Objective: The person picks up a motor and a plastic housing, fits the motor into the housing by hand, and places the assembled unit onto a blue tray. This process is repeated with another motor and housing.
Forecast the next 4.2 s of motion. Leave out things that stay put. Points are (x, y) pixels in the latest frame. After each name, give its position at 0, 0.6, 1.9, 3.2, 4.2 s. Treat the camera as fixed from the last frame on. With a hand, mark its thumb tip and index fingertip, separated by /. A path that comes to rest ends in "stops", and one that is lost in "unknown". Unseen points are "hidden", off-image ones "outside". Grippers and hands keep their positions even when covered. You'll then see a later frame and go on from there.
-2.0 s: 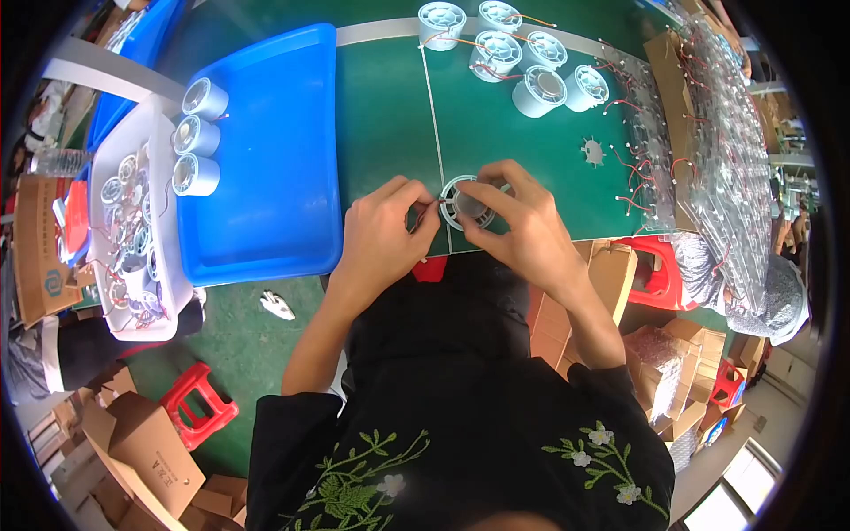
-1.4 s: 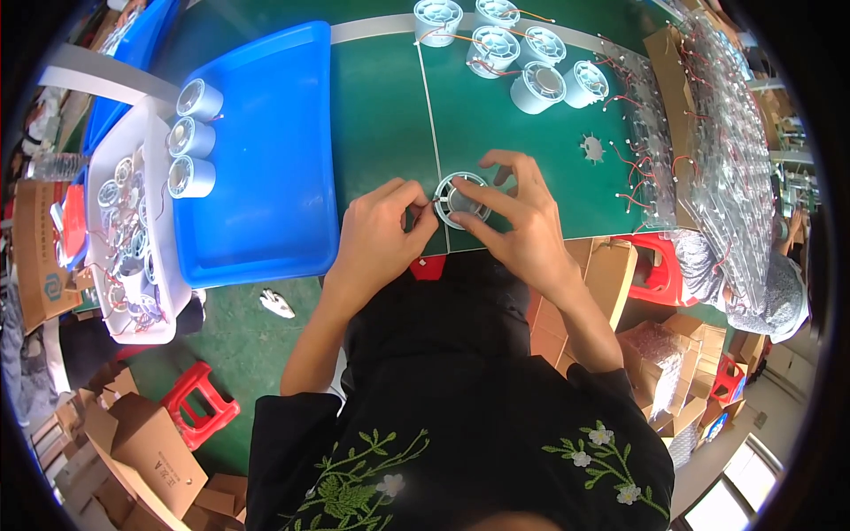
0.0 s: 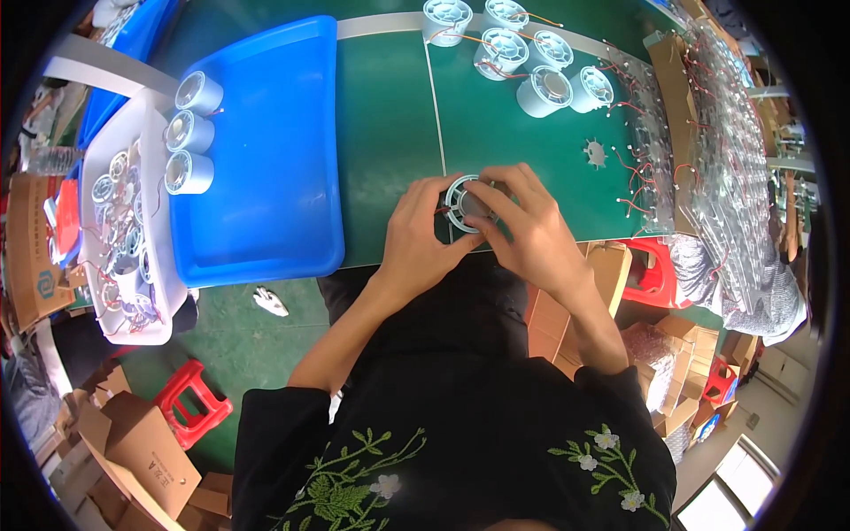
light blue plastic housing: (470, 203) (469, 202) (470, 201) (198, 213) (189, 191)
round metal motor with wires: (474, 204) (470, 200) (472, 197) hidden (177, 191)
light blue plastic housing: hidden hidden hidden (230, 10) outside
left hand: (479, 231)/(460, 180) (482, 231)/(460, 180) (488, 225)/(462, 181) (210, 199)/(180, 168) outside
right hand: (475, 221)/(470, 185) (478, 219)/(474, 185) (473, 193)/(463, 176) (494, 186)/(479, 180) (470, 183)/(459, 179)

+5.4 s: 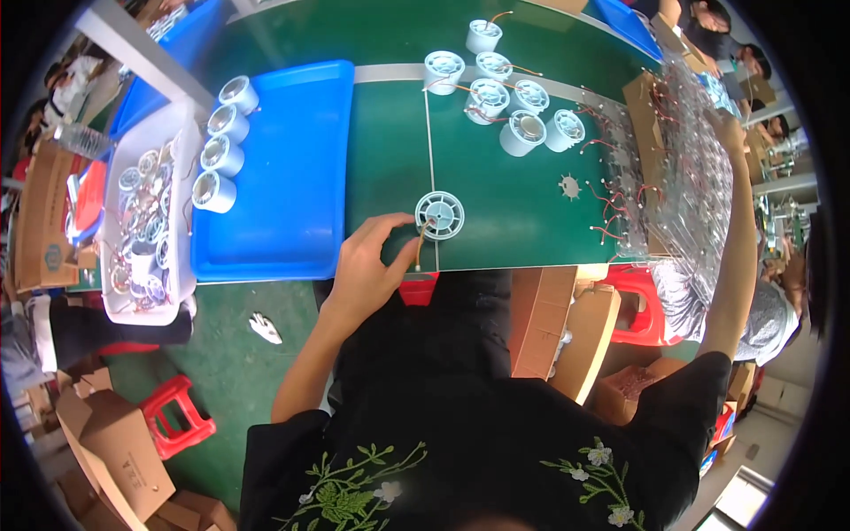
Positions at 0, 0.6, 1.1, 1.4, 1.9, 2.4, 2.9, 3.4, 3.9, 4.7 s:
light blue plastic housing: (440, 215) (456, 227) (461, 242) (456, 238) stops
round metal motor with wires: hidden (539, 225) (510, 241) (499, 247) (475, 260) (463, 236) stops
left hand: (412, 245)/(410, 217) (425, 231)/(427, 223) (418, 244)/(421, 240) (405, 234)/(409, 228) (447, 280)/(456, 275) (442, 245)/(443, 242) (430, 244)/(430, 240) (421, 244)/(424, 241) (420, 248)/(422, 243) (461, 244)/(460, 223)
right hand: (703, 110)/(716, 113) (544, 236)/(544, 214) (464, 270)/(475, 218) (492, 283)/(489, 222) (472, 292)/(469, 235) (468, 261)/(458, 231) (469, 257)/(456, 225) (472, 259)/(459, 231) (469, 262)/(458, 238) (463, 243)/(464, 223)

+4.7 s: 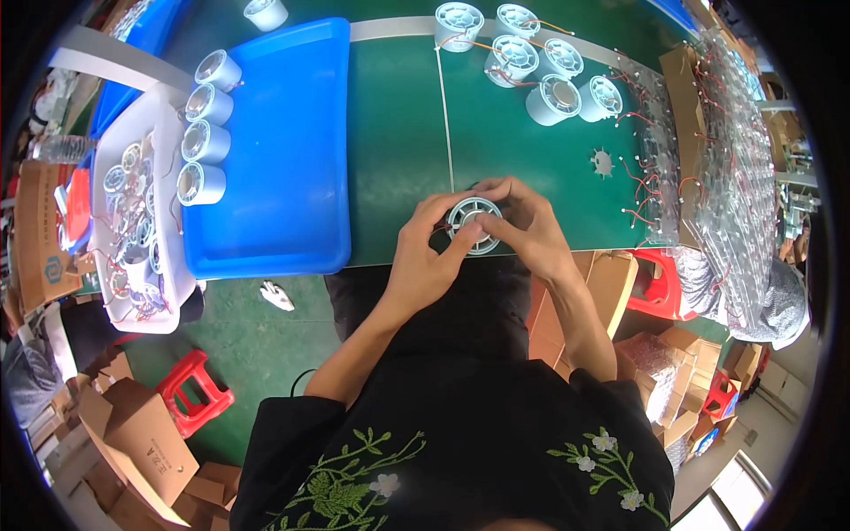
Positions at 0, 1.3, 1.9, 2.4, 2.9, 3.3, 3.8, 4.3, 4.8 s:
light blue plastic housing: (474, 224) (208, 226) stops
round metal motor with wires: (475, 224) hidden (195, 227) stops
light blue plastic housing: (266, 12) (218, 29) (381, 46) (448, 199) (452, 202) (444, 202) (445, 201) (449, 199) (461, 196)
clear plastic packing tray: (741, 179) (741, 179) (741, 179) (712, 160) (709, 163) (714, 164) (746, 175) (760, 163) hidden
left hand: (476, 226)/(474, 200) (221, 16)/(185, 3) (352, 66)/(394, 21) (400, 210)/(453, 193) (428, 232)/(449, 210) (402, 236)/(411, 216) (407, 213)/(408, 208) (413, 208)/(414, 205) (426, 207)/(428, 202)
right hand: (478, 222)/(478, 200) (494, 208)/(490, 195) (602, 287)/(604, 287) (762, 182)/(764, 183) (747, 131)/(745, 128) (764, 206)/(769, 209) (703, 263)/(717, 226) (780, 255)/(789, 231) unknown

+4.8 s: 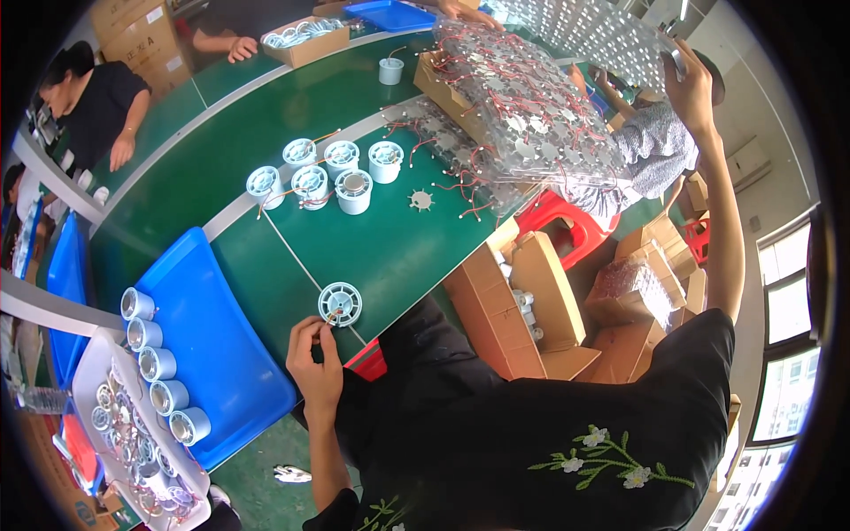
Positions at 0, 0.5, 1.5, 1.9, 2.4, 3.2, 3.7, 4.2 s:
light blue plastic housing: (340, 304) (334, 306) (306, 284) (297, 279) (293, 277) (341, 298) (335, 305) (317, 305)
clear plastic packing tray: (598, 33) (729, 161) (559, 522) (513, 523) (510, 512) hidden hidden hidden
left hand: (324, 328)/(323, 323) (318, 328)/(315, 318) (285, 285)/(278, 273) (277, 280)/(271, 271) (271, 283)/(266, 271) (330, 314)/(318, 313) (333, 318)/(326, 330) (319, 324)/(315, 333)
right hand: (666, 59)/(656, 29) (743, 225)/(743, 190) outside/(545, 527) outside outside/(467, 530) (495, 145)/(491, 136) (540, 97)/(537, 83) (566, 61)/(561, 51)

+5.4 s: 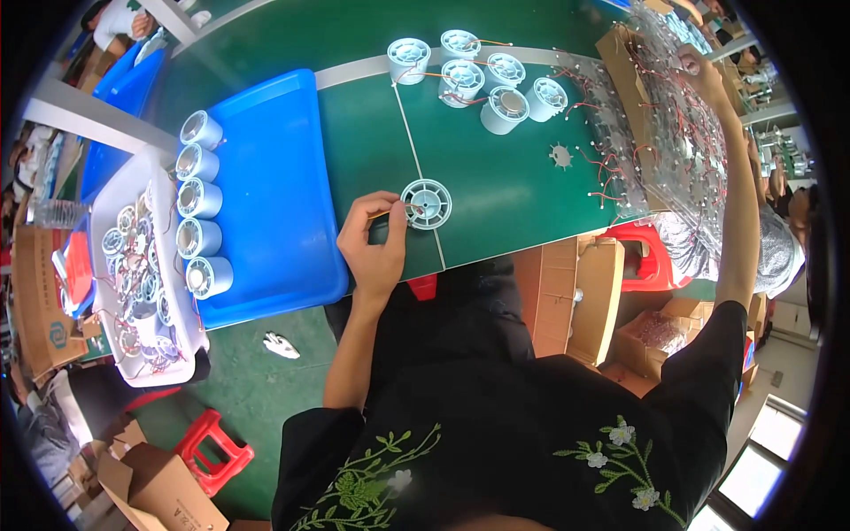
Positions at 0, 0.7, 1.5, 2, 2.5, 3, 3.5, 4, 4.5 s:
light blue plastic housing: (425, 204) (437, 215) (438, 211) (451, 214) (450, 216) stops
round metal motor with wires: hidden hidden (668, 94) (504, 212) (484, 236) (489, 263) (463, 212) (457, 215) (450, 217)
left hand: (401, 207)/(395, 205) (408, 235)/(406, 234) (408, 238)/(401, 227) (451, 230)/(442, 197) (473, 266)/(470, 248) (462, 282)/(466, 274) (426, 209)/(430, 204) (421, 230)/(419, 220) (416, 233)/(418, 224)
right hand: (681, 73)/(682, 54) (720, 53)/(717, 50) (663, 99)/(659, 74) (501, 219)/(504, 201) (492, 235)/(490, 222) (485, 289)/(456, 250) (456, 236)/(444, 192) (458, 233)/(448, 197) (457, 236)/(444, 204)

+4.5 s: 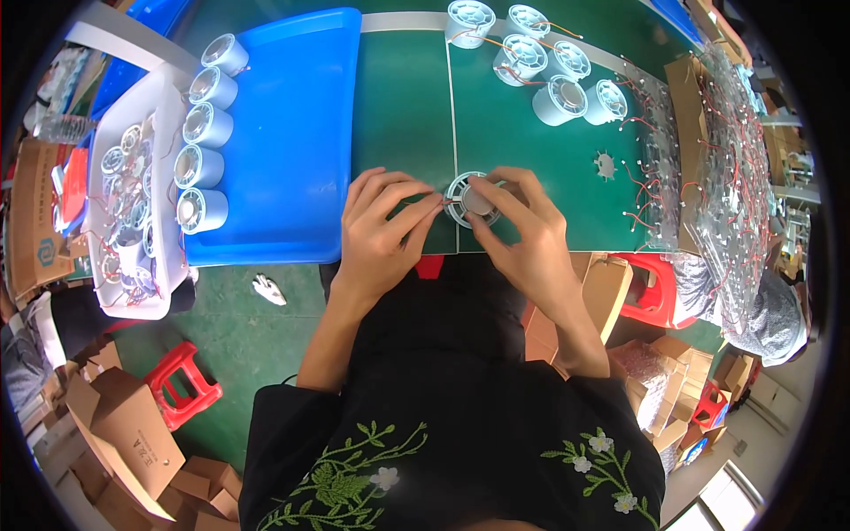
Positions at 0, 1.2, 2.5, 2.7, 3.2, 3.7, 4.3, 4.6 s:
light blue plastic housing: (470, 199) (472, 199) (262, 48) (258, 48) (249, 50) stops
round metal motor with wires: (477, 198) (473, 196) hidden hidden (243, 42) stops
light blue plastic housing: (469, 23) (469, 23) (469, 23) (469, 23) (436, 34) (411, 138) (438, 166) (439, 159)
round metal motor with wires: hidden hidden hidden hidden hidden (712, 235) (798, 243) (621, 216)
left hand: (432, 207)/(437, 197) (467, 210)/(458, 173) (272, 54)/(264, 25) (303, 30)/outside (430, 27)/(452, 18) (402, 129)/(422, 111) (441, 204)/(420, 183) (453, 208)/(443, 194)
right hand: (476, 219)/(471, 182) (479, 196)/(472, 172) (479, 198)/(470, 189) (490, 208)/(481, 200) (760, 233)/(761, 223) (710, 227)/(722, 225) (785, 232)/(792, 236) (631, 196)/(634, 184)

